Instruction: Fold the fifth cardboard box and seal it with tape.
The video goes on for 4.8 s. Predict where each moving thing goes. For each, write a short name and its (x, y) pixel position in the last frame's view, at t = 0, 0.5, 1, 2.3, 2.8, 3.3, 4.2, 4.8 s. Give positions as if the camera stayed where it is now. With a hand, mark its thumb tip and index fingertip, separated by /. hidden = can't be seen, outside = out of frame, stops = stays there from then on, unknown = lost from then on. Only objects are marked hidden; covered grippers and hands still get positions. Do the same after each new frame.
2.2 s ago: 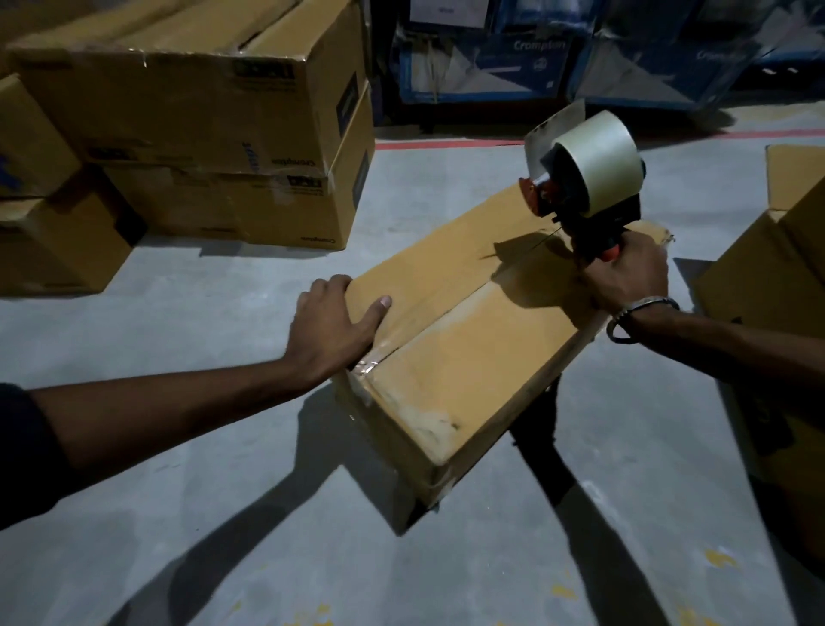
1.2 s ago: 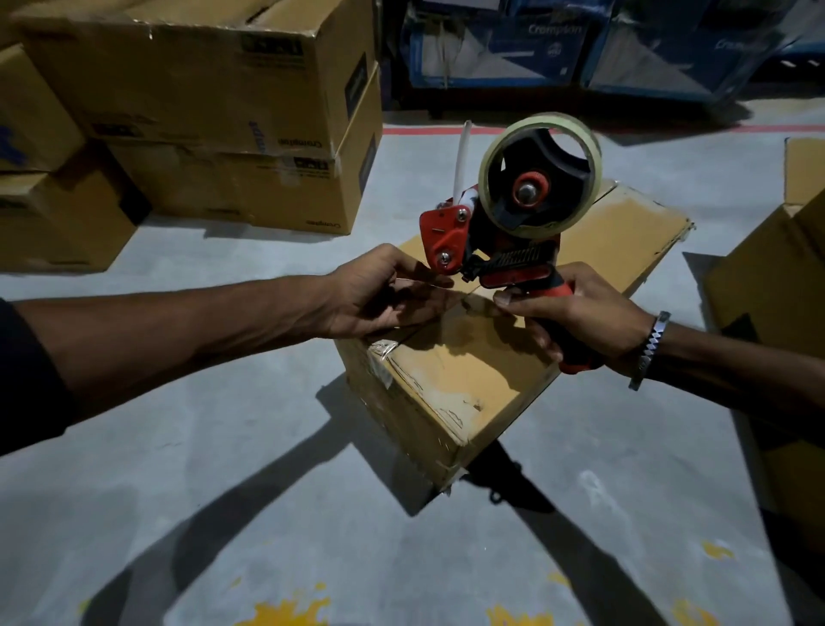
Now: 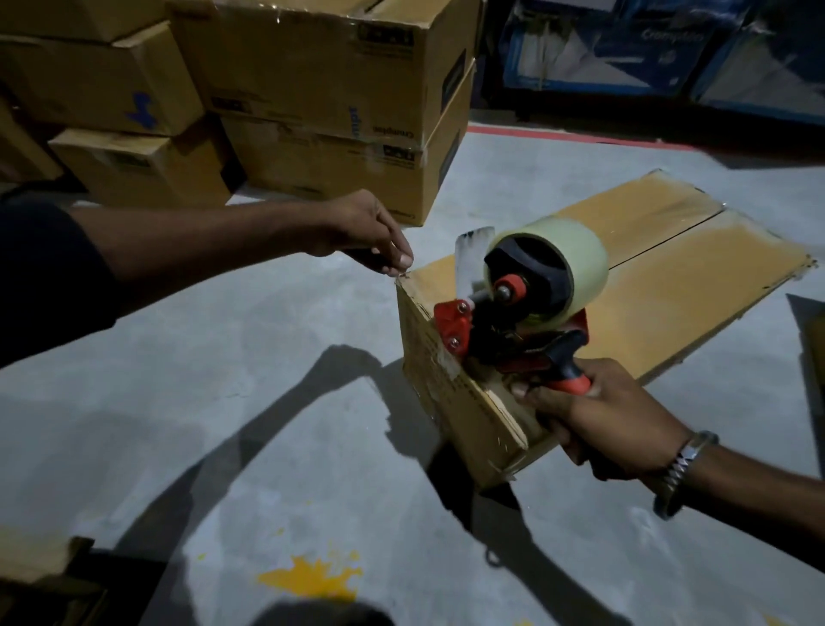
red and black tape dispenser: (526, 310) (493, 309) (500, 309) (641, 480) (643, 497) (645, 515) (600, 521) (657, 524)
left hand: (403, 260)/(405, 260) (390, 285)/(402, 280) (392, 270)/(408, 279) (407, 271)/(403, 290) unknown
right hand: (521, 388)/(549, 413) (511, 392)/(516, 396) (514, 396)/(516, 400) (627, 562)/(669, 622) unknown

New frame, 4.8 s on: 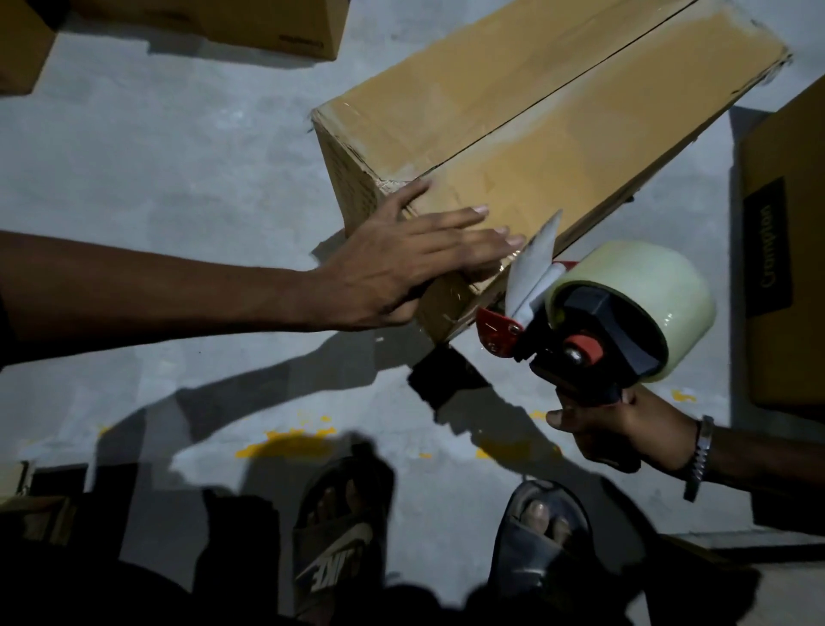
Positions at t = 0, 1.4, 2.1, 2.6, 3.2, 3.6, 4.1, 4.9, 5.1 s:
red and black tape dispenser: (596, 333) (523, 328) (601, 273) (631, 258) (620, 287) (611, 308) (630, 292) stops
worn brown cardboard box with white patches: (528, 129) (528, 129) (528, 129) (528, 129) (528, 129) (528, 129) (536, 129) outside outside
left hand: (422, 260)/(502, 233) (471, 317)/(499, 226) (518, 256)/(536, 188) (501, 281)/(559, 186) (534, 266)/(540, 190) (447, 126)/(426, 73) (402, 67)/(362, 133) outside outside
right hand: (545, 424)/(607, 431) (576, 381)/(587, 367) (640, 345)/(658, 362) (636, 310)/(648, 337) unknown

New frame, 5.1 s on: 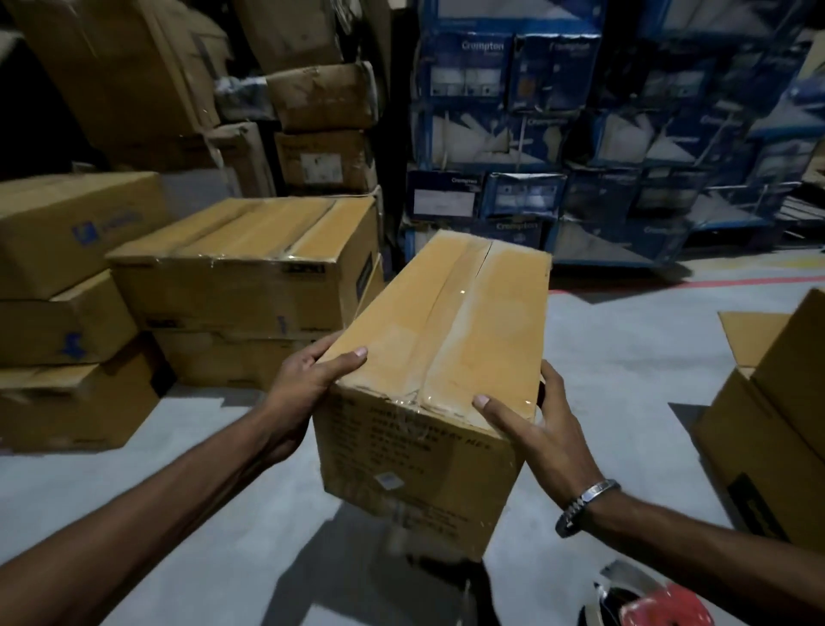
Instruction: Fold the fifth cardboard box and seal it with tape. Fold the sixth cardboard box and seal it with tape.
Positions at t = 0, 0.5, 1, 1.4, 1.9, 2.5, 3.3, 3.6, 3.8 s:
worn brown cardboard box with white patches: (438, 374) (362, 146) (266, 105) (270, 130) (278, 140) (269, 219) stops
brown Crompton cardboard box: (794, 361) (794, 361) (794, 361) (794, 361) (794, 361) (794, 361) outside outside outside
left hand: (364, 344)/(364, 325) (288, 148)/(283, 139) (195, 104)/(199, 104) (206, 95)/(207, 115) (205, 100)/(191, 115) (404, 226)/(405, 206) outside outside outside
right hand: (486, 395)/(526, 345) (405, 159)/(452, 132) (296, 97)/(350, 91) (288, 108)/(331, 108) (288, 109)/(324, 111) (401, 181)/(426, 184) outside outside outside

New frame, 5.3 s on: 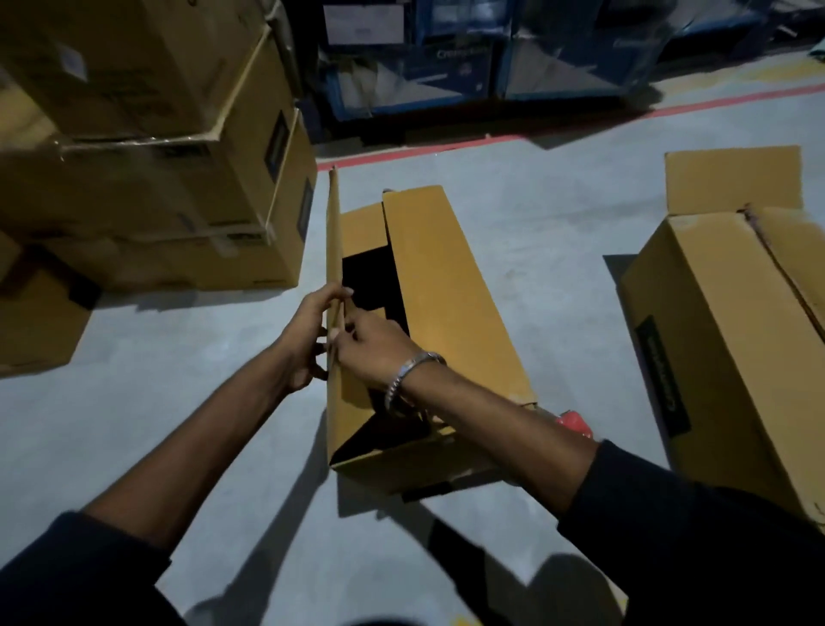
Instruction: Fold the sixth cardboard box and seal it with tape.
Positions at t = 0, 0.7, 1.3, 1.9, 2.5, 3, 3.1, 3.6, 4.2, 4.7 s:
red and black tape dispenser: (574, 425) (574, 425) (574, 425) (574, 425) (546, 445) (521, 345) (494, 317) (431, 320) (450, 325) (443, 399)
brown Crompton cardboard box: (423, 338) (381, 334) (368, 344) (372, 342) (374, 342) (372, 342) (372, 343) (367, 338) stops
left hand: (355, 293)/(361, 305) (296, 305)/(289, 288) (366, 403)/(354, 359) (379, 396)/(358, 348) (380, 410)/(366, 360) (382, 356)/(375, 343) (380, 341)/(393, 358) (365, 365)/(374, 357) (333, 370)/(344, 335) (271, 439)/(275, 421)
right hand: (332, 333)/(334, 329) (378, 384)/(443, 318) (404, 350)/(430, 316) (460, 392)/(473, 362) (541, 490)/(569, 484) (546, 392)/(550, 399) (521, 369)/(512, 381) (470, 392)/(471, 405) (469, 403)/(498, 403) (476, 444)/(498, 441)

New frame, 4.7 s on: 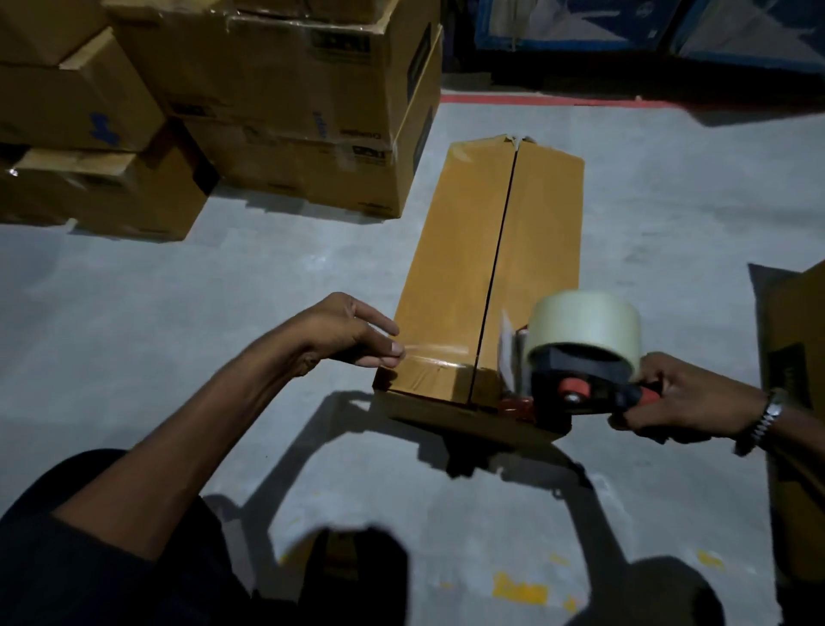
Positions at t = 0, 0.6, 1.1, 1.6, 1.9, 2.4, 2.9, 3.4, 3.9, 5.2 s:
red and black tape dispenser: (577, 368) (470, 403) (484, 403) (487, 410) (484, 402) (475, 397) (470, 401) (535, 434) (575, 444) (681, 417)
left hand: (393, 356)/(396, 341) (368, 377)/(374, 378) (369, 372)/(374, 366) (357, 373)/(368, 371) (364, 381)/(366, 376) (362, 374)/(370, 365) (392, 369)/(377, 367) (383, 365)/(377, 366) (384, 362)/(377, 365) (546, 397)/(526, 339)
right hand: (609, 423)/(637, 428) (557, 432)/(566, 436) (557, 430)/(575, 423) (550, 437)/(555, 436) (547, 435)/(552, 436) (551, 432)/(551, 433) (547, 430)/(551, 435) (595, 458)/(620, 460) (618, 472)/(636, 464) (666, 473)/(681, 473)

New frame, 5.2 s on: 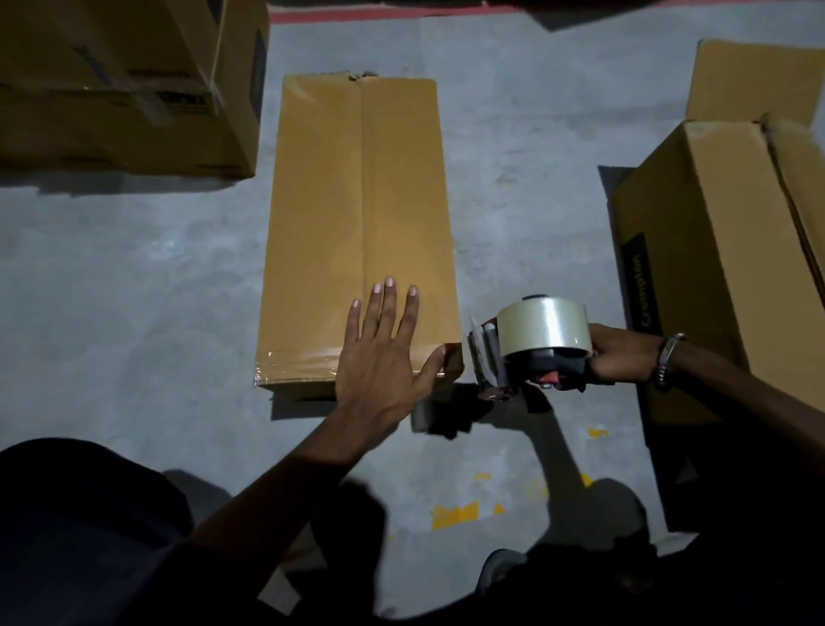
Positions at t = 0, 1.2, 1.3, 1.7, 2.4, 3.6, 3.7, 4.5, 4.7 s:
red and black tape dispenser: (539, 345) (514, 346) (513, 349) (511, 362) (507, 368) (528, 341) (533, 318) (538, 203) (520, 197)
left hand: (436, 343)/(407, 289) (452, 351)/(409, 288) (457, 354)/(410, 288) (460, 362)/(411, 290) (459, 362)/(415, 291) (467, 361)/(419, 289) (468, 360)/(434, 293) (355, 274)/(302, 243) (341, 283)/(254, 278)
right hand: (550, 381)/(563, 376) (543, 374)/(552, 375) (539, 366)/(552, 368) (539, 377)/(546, 364) (532, 387)/(539, 372) (585, 341)/(594, 326) (590, 338)/(611, 329) (497, 266)/(488, 257) (470, 250)/(460, 241)

